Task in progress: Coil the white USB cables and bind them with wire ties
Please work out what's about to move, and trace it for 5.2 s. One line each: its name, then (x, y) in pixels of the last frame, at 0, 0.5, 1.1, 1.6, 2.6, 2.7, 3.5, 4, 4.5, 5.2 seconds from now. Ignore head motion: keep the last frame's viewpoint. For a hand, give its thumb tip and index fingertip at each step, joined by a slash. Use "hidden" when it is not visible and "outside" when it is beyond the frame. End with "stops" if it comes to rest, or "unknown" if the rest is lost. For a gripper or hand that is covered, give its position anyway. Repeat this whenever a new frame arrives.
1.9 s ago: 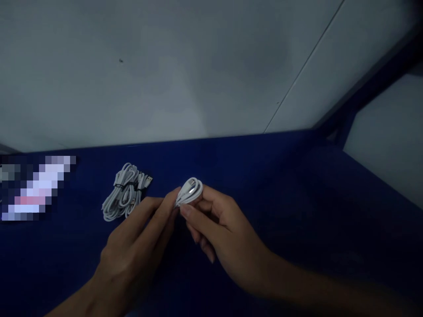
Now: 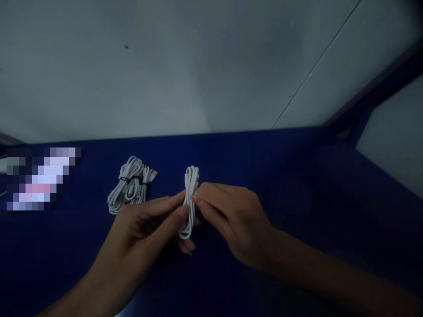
coiled white USB cable with light wire tie: (189, 202) (187, 205) (193, 209) (190, 203) (185, 209) (191, 207) (183, 201) (183, 201) (186, 206) (186, 202)
left hand: (191, 206)/(210, 207) (190, 203)/(205, 197) (186, 210)/(192, 200) (188, 202)/(193, 208) (189, 216)/(198, 209) (193, 213)/(202, 216) (190, 203)/(200, 191) (190, 208)/(189, 200) (188, 211)/(184, 216) (189, 205)/(193, 207)
right hand: (195, 203)/(203, 224) (200, 202)/(199, 219) (195, 202)/(210, 222) (195, 211)/(215, 229) (199, 204)/(215, 224) (199, 207)/(217, 224) (198, 212)/(200, 215) (197, 201)/(198, 199) (200, 205)/(197, 223) (199, 205)/(195, 210)

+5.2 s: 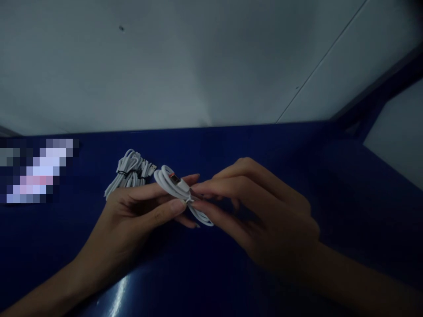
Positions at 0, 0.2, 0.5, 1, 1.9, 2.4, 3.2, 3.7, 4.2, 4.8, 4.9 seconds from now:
coiled white USB cable with light wire tie: (184, 196) (183, 197) (184, 199) (186, 198) (190, 207) (196, 208) (190, 194) (188, 189) (190, 189) (186, 196) (190, 195)
left hand: (188, 200)/(192, 202) (191, 202)/(195, 202) (188, 201)/(195, 213) (191, 202)/(199, 223) (191, 205)/(207, 229) (192, 199)/(208, 209) (186, 218)/(192, 194) (184, 233)/(187, 199) (181, 221)/(182, 194) (188, 205)/(189, 184) (190, 204)/(194, 185)
right hand: (199, 199)/(194, 205) (199, 200)/(194, 214) (197, 202)/(193, 208) (186, 202)/(196, 201) (196, 177)/(188, 186) (200, 170)/(192, 192) (198, 178)/(198, 190) (199, 176)/(198, 190) (204, 181)/(201, 191) (205, 182)/(199, 190) (205, 189)/(199, 191)

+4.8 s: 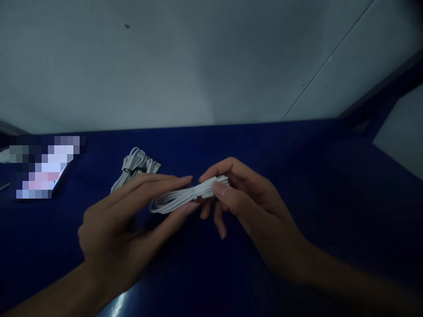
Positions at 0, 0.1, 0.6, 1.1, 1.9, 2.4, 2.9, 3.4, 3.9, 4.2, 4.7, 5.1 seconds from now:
coiled white USB cable with light wire tie: (191, 195) (194, 194) (196, 199) (200, 201) (200, 202) (202, 206) (201, 210) (200, 208) (198, 205) (193, 194) stops
left hand: (193, 204)/(193, 183) (194, 203)/(198, 184) (196, 209)/(203, 198) (202, 211)/(209, 200) (199, 215)/(206, 205) (196, 210)/(209, 204) (202, 213)/(211, 215) (196, 212)/(203, 212) (196, 208)/(198, 204) (196, 209)/(196, 189) (197, 207)/(200, 191) (197, 205)/(201, 191)
right hand: (210, 182)/(203, 189) (210, 188)/(204, 190) (208, 200)/(203, 198) (203, 204)/(204, 203) (198, 199)/(202, 203) (207, 180)/(205, 197) (200, 190)/(201, 204) (200, 190)/(195, 203) (201, 183)/(197, 200) (204, 171)/(199, 192) (203, 173)/(196, 193) (203, 174)/(198, 196)

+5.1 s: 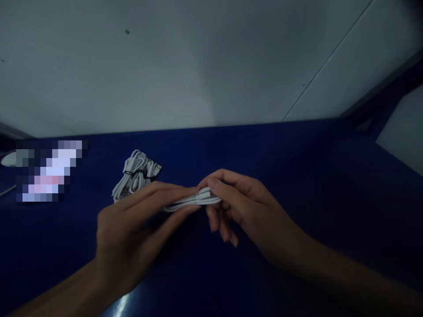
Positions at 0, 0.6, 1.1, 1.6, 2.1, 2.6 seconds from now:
left hand: (198, 209)/(202, 194) (196, 208)/(202, 193) (197, 210)/(202, 196) (201, 213)/(202, 198) (199, 212)/(211, 202) (200, 210)/(208, 201)
right hand: (204, 177)/(199, 199) (204, 175)/(200, 201) (204, 175)/(205, 206) (205, 176)/(201, 197) (206, 176)/(202, 199) (206, 179)/(207, 203)

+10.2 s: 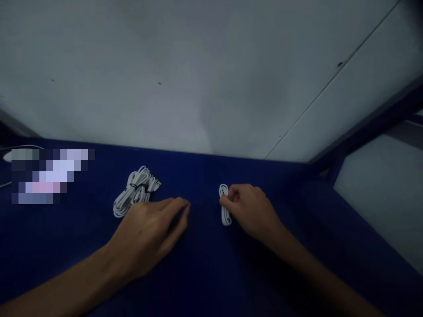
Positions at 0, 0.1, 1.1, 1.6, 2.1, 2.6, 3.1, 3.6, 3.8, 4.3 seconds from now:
coiled white USB cable with light wire tie: (225, 204) (228, 201) (228, 202) (231, 203) (232, 194) stops
coiled white USB cable with black wire tie: (138, 194) (138, 194) (137, 196) (189, 208) (197, 212) (197, 214) (195, 220) (189, 230) (193, 235) (192, 225)
left hand: (186, 209)/(189, 209) (168, 188)/(161, 193) (140, 187)/(144, 195) (190, 210)/(198, 198) (188, 200)/(192, 191) (191, 204)/(198, 197) (198, 216)/(204, 200) (196, 217)/(202, 219) (201, 217)/(208, 223) (195, 207)/(206, 207)
right hand: (224, 199)/(232, 211) (228, 195)/(237, 208) (227, 197)/(236, 209) (228, 183)/(241, 201) (201, 221)/(204, 223) (191, 228)/(208, 222) (195, 220)/(201, 226) (199, 223)/(200, 233) (202, 229)/(204, 240) (200, 220)/(201, 221)

